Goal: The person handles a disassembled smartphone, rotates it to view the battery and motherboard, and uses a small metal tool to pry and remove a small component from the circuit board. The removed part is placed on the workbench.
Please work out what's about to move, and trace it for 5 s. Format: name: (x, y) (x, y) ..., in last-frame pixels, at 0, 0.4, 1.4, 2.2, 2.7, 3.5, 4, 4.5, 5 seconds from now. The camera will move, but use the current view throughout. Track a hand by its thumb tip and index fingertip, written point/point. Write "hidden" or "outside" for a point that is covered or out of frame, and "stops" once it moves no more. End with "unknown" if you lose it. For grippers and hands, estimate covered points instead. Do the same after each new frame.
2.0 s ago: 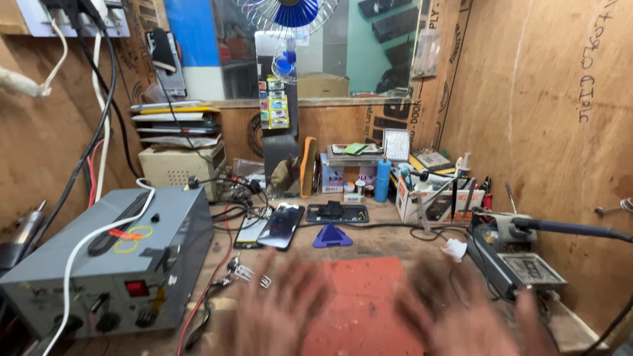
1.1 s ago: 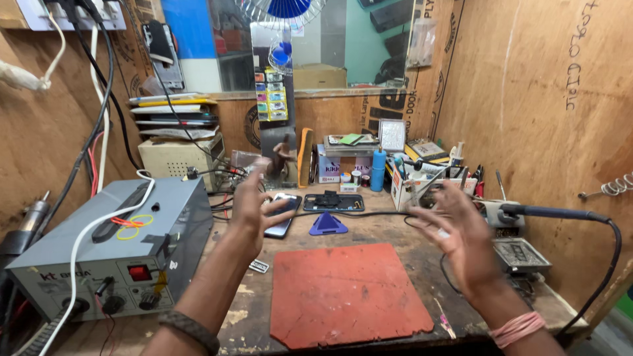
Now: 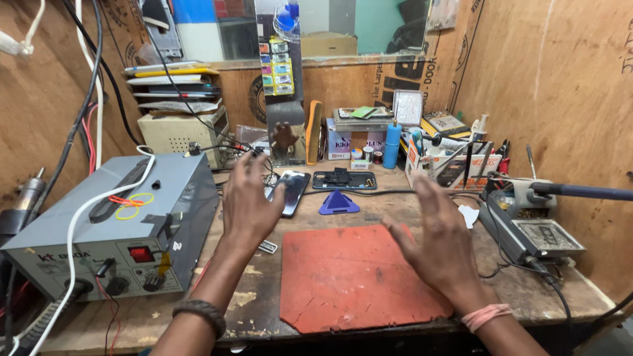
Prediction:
opened smartphone with exposed battery: (260, 179) (260, 179) (260, 179) (260, 190) (270, 195) (339, 211) (365, 225) (357, 228) (349, 229)
left hand: (280, 186)/(262, 154) (285, 205)/(270, 189) (273, 201)/(259, 174) (274, 210)/(234, 202) (265, 192)/(256, 200) (355, 227)/(353, 233) (306, 202)/(311, 211) (320, 214)/(315, 211) (325, 226)/(314, 204)
right hand: (388, 222)/(423, 170) (382, 233)/(393, 192) (384, 228)/(398, 206) (384, 228)/(400, 207) (382, 229)/(398, 210) (396, 214)/(386, 216) (385, 226)/(385, 219) (377, 229)/(382, 215) (369, 227)/(373, 207)

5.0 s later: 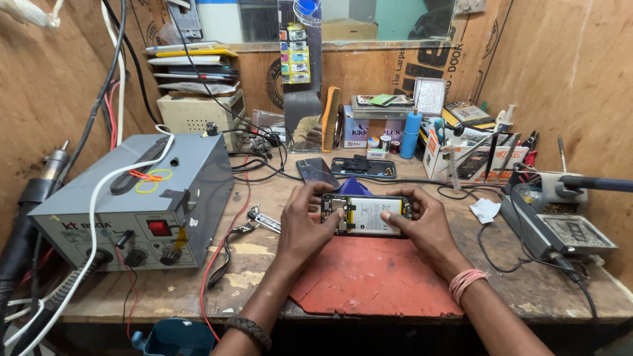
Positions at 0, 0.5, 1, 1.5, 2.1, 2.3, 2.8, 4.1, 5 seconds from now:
left hand: (339, 213)/(330, 190) (373, 250)/(394, 255) (396, 275)/(410, 267) (339, 209)/(335, 188) (340, 212)/(339, 205) (341, 212)/(339, 203) (343, 213)/(342, 207) (345, 215)/(342, 207) (329, 215)/(330, 200)

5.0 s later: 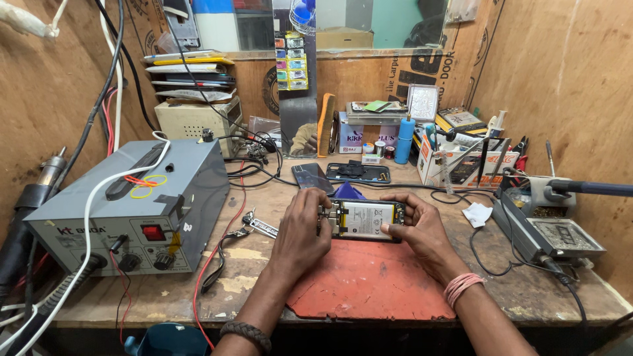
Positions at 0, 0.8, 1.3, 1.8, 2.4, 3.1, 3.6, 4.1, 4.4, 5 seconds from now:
opened smartphone with exposed battery: (360, 220) (360, 220) (360, 219) (362, 221) (364, 220) (357, 207) (357, 208) (365, 195) (370, 197) (365, 200)
left hand: (322, 220)/(324, 205) (338, 214)/(328, 196) (346, 221)/(332, 198) (342, 217)/(333, 199) (347, 241)/(333, 191) (338, 223)/(333, 214) (337, 220)/(332, 205) (347, 195)/(352, 198) (346, 195)/(355, 198) (343, 195)/(350, 205)
right hand: (382, 228)/(383, 201) (381, 229)/(383, 200) (381, 227)/(383, 200) (378, 217)/(382, 205) (381, 217)/(385, 201) (377, 222)/(376, 206) (370, 225)/(367, 210) (380, 208)/(375, 193) (374, 216)/(375, 193) (371, 218)/(372, 192)

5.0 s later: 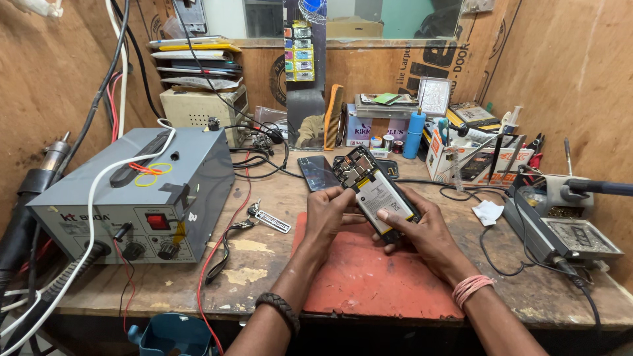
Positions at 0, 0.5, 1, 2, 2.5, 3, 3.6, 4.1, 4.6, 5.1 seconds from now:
left hand: (353, 189)/(360, 199) (354, 188)/(362, 198) (350, 188)/(361, 197) (353, 188)/(360, 200) (353, 188)/(361, 200) (352, 188)/(362, 198) (348, 181)/(361, 196) (350, 186)/(362, 197) (354, 193)/(360, 201) (357, 191)/(347, 184)
right hand: (382, 214)/(382, 188) (379, 216)/(379, 187) (380, 215)/(381, 186) (381, 215)/(379, 189) (380, 215)/(378, 190) (380, 215)/(378, 194) (381, 215)/(380, 189) (380, 216)/(379, 190) (387, 206)/(382, 192) (407, 190)/(381, 198)

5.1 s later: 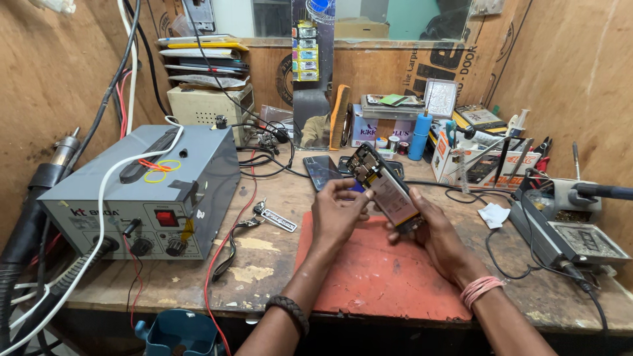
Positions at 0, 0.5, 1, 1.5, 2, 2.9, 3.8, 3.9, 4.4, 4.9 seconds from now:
left hand: (365, 191)/(354, 184) (359, 181)/(362, 185) (360, 183)/(363, 184) (373, 193)/(367, 185) (369, 188)/(360, 173) (384, 194)/(375, 176) (381, 195)/(369, 178) stops
right hand: (416, 191)/(388, 199) (398, 200)/(381, 200) (410, 195)/(388, 203) (407, 197)/(384, 198) (396, 223)/(383, 199) (396, 221)/(390, 210) (400, 223)/(388, 211) (397, 225)/(387, 212) stops

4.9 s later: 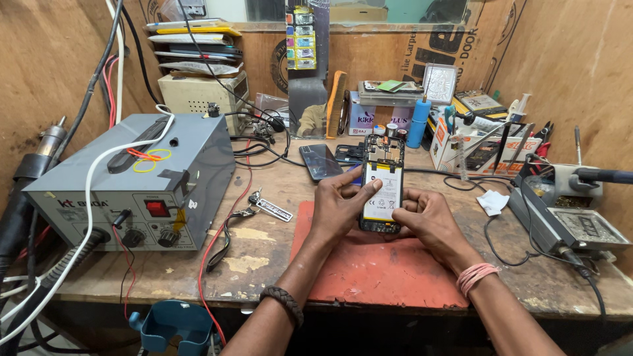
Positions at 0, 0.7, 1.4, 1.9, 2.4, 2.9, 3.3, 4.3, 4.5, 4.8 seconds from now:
opened smartphone with exposed battery: (382, 184) (379, 185) (379, 185) (379, 184) (379, 184) (378, 184) (394, 189) (405, 180) stops
left hand: (378, 184)/(365, 165) (375, 182)/(369, 164) (376, 183)/(369, 166) (376, 182)/(369, 164) (376, 182)/(367, 164) (376, 183)/(367, 164) (374, 180)/(369, 162) (373, 200)/(366, 200) (371, 203)/(365, 201) (371, 211)/(363, 201)
right hand: (391, 211)/(383, 200) (399, 206)/(383, 198) (389, 209)/(381, 200) (391, 209)/(380, 198) (395, 210)/(381, 198) (392, 207)/(380, 197) (402, 196)/(404, 191) (410, 192)/(415, 182) stops

